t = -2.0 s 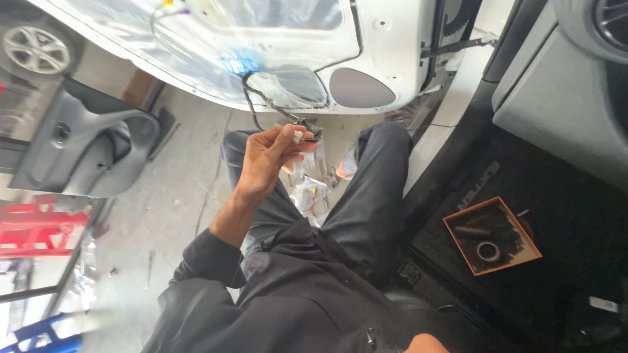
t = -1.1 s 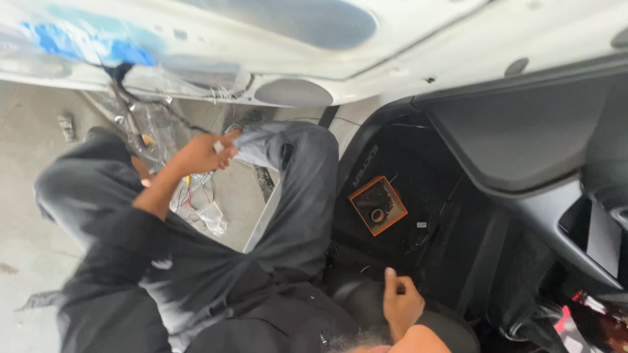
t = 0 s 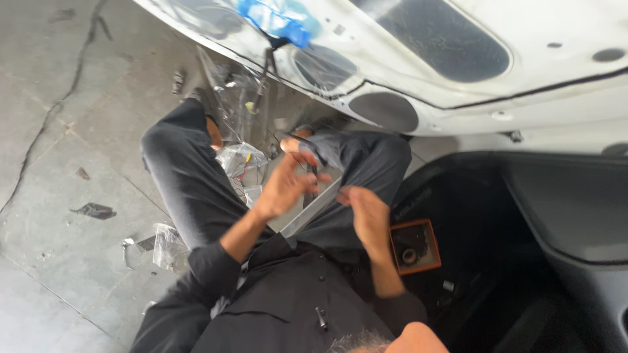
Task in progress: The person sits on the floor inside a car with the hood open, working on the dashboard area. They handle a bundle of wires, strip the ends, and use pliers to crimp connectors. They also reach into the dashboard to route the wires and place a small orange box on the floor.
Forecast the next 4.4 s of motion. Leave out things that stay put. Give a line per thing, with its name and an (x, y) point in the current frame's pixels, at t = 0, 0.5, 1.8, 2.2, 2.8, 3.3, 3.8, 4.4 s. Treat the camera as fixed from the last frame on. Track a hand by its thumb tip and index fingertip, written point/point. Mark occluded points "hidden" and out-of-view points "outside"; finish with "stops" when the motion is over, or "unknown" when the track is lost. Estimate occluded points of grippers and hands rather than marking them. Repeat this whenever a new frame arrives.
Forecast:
black cable with white connector: (309, 172) (340, 191) (332, 187) (343, 183) (339, 179) (361, 213) (370, 203) (314, 125)
left hand: (313, 180)/(313, 158) (326, 218)/(331, 220) (318, 208)/(324, 220) (321, 206)/(324, 223) (335, 215)/(333, 218) (352, 219)/(351, 194) (367, 212)/(368, 199) (310, 125)/(303, 127)
right hand: (355, 194)/(346, 193) (334, 196)/(325, 197) (326, 201)/(315, 203) (331, 200)/(322, 200) (347, 190)/(335, 193) (372, 227)/(362, 238) (392, 213)/(381, 212) (355, 120)/(376, 96)

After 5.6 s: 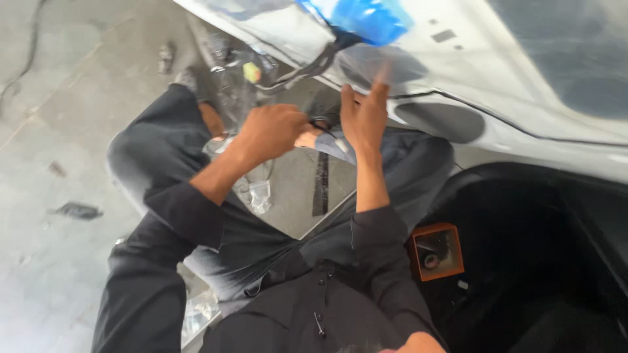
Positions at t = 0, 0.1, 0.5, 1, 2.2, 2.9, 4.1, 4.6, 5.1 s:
black cable with white connector: (312, 123) (320, 131) (349, 219) (356, 148) (367, 119) (378, 112) (370, 113) stops
grey foam cover piece: (440, 122) (440, 122) (440, 122) (440, 122) (440, 122) (438, 116) (397, 123) (398, 129) (389, 128)
left hand: (311, 122)/(303, 122) (309, 141)/(303, 139) (341, 226)/(340, 216) (347, 157)/(349, 144) (379, 124)/(381, 111) (394, 116)/(393, 103) (385, 120)/(367, 118) (383, 123)/(366, 121) (384, 122)/(369, 129)
right hand: (341, 74)/(385, 48) (335, 97)/(376, 67) (339, 150)/(344, 120) (363, 163)/(370, 135) (389, 125)/(441, 118) (421, 104)/(425, 109) (430, 129)/(433, 115) (411, 146)/(417, 142) (382, 145)/(382, 140)

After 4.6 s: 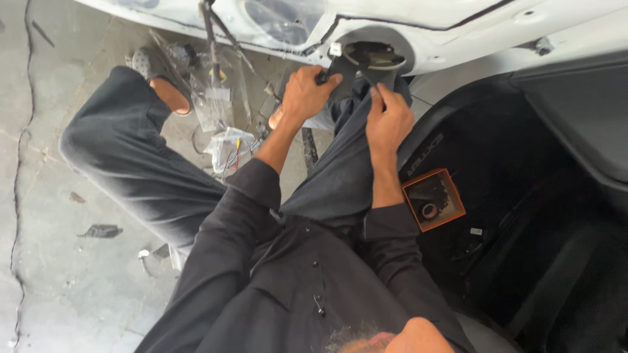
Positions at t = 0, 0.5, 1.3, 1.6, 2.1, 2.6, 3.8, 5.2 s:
black cable with white connector: (322, 76) (318, 76) (214, 119) (241, 125) (204, 124) (225, 125) (238, 134) (238, 130)
grey foam cover piece: (347, 80) (337, 82) (287, 141) (277, 142) (248, 125) (262, 126) (271, 139) (257, 145)
grey foam cover piece: hidden hidden (382, 75) (367, 72) (304, 101) (352, 77) (283, 122) (270, 126)
left hand: (338, 80)/(324, 85) (337, 79)/(328, 91) (282, 144)/(267, 143) (264, 146)/(241, 158) (238, 133)/(228, 151) (253, 135)/(245, 148) (269, 146)/(278, 138) (271, 141)/(265, 130)
right hand: (373, 94)/(378, 88) (343, 102)/(344, 98) (410, 57)/(386, 43) (405, 54)/(388, 70) (318, 74)/(326, 78) (384, 41)/(381, 53) (284, 135)/(293, 131) (282, 145)/(290, 114)

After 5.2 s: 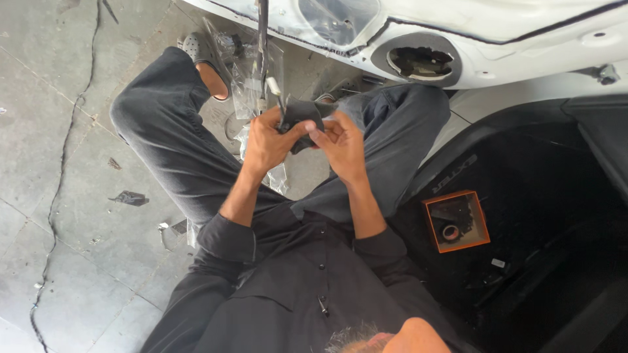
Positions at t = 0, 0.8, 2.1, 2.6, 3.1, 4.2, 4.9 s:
black cable with white connector: (282, 110) (319, 54) (326, 42) (329, 40) (334, 43) (301, 51) (394, 57)
left hand: (311, 126)/(305, 115) (322, 56)/(319, 41) (337, 32)/(330, 22) (347, 30)/(344, 22) (346, 43)/(340, 31) (329, 51)/(325, 44) (343, 28)/(336, 21)
right hand: (316, 133)/(329, 107) (393, 60)/(397, 51) (386, 42)/(395, 33) (399, 28)/(398, 23) (405, 27)/(407, 22) (418, 55)/(426, 51) (433, 73)/(429, 66)

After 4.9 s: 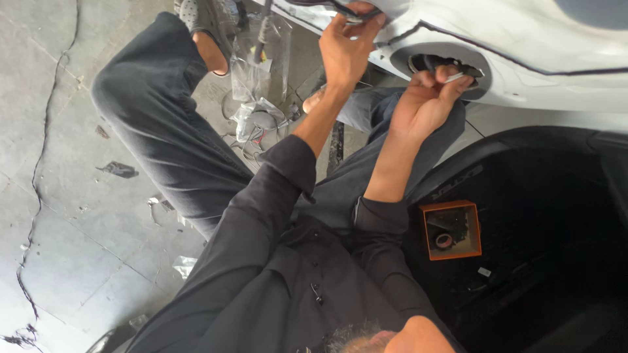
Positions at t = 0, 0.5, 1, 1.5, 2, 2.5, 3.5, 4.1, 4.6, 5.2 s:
black cable with white connector: (428, 63) (418, 83) (405, 84) (407, 86) (404, 89) (402, 94) (389, 92) (392, 97) (390, 107) (385, 106)
black cable with yellow connector: (263, 29) (263, 29) (263, 29) (263, 29) outside (165, 13) (280, 51) stops
left hand: (379, 23)/(371, 14) (375, 20)/(368, 17) (364, 16)/(355, 28) (304, 27)/(291, 26) outside unknown
right hand: (465, 85)/(462, 77) (451, 73)/(450, 67) (394, 90)/(387, 97) (399, 98)/(386, 98) (392, 103)/(381, 100) (392, 108)/(378, 104) (386, 120)/(389, 97) (386, 112)/(376, 106) (389, 116)/(379, 114) (379, 118)/(374, 116)

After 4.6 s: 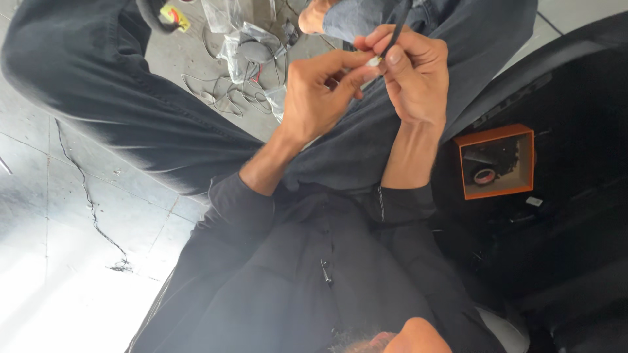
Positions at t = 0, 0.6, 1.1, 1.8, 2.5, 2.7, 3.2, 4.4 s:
black cable with white connector: (394, 34) (387, 34) (401, 31) (393, 39) (389, 39) (380, 38) (385, 11) (383, 42)
left hand: (373, 70)/(372, 58) (362, 31)/(379, 23) (386, 50)/(406, 55) (400, 12)/(409, 28) (390, 16)/(395, 23) (387, 21)/(400, 51) (384, 38)/(379, 32) (373, 59)/(388, 61)
right hand: (393, 51)/(378, 49) (378, 58)/(370, 53) (394, 62)/(373, 80) (400, 47)/(379, 75) (393, 54)/(374, 80) (385, 53)/(363, 82) (396, 24)/(369, 9) (397, 28)/(384, 39)

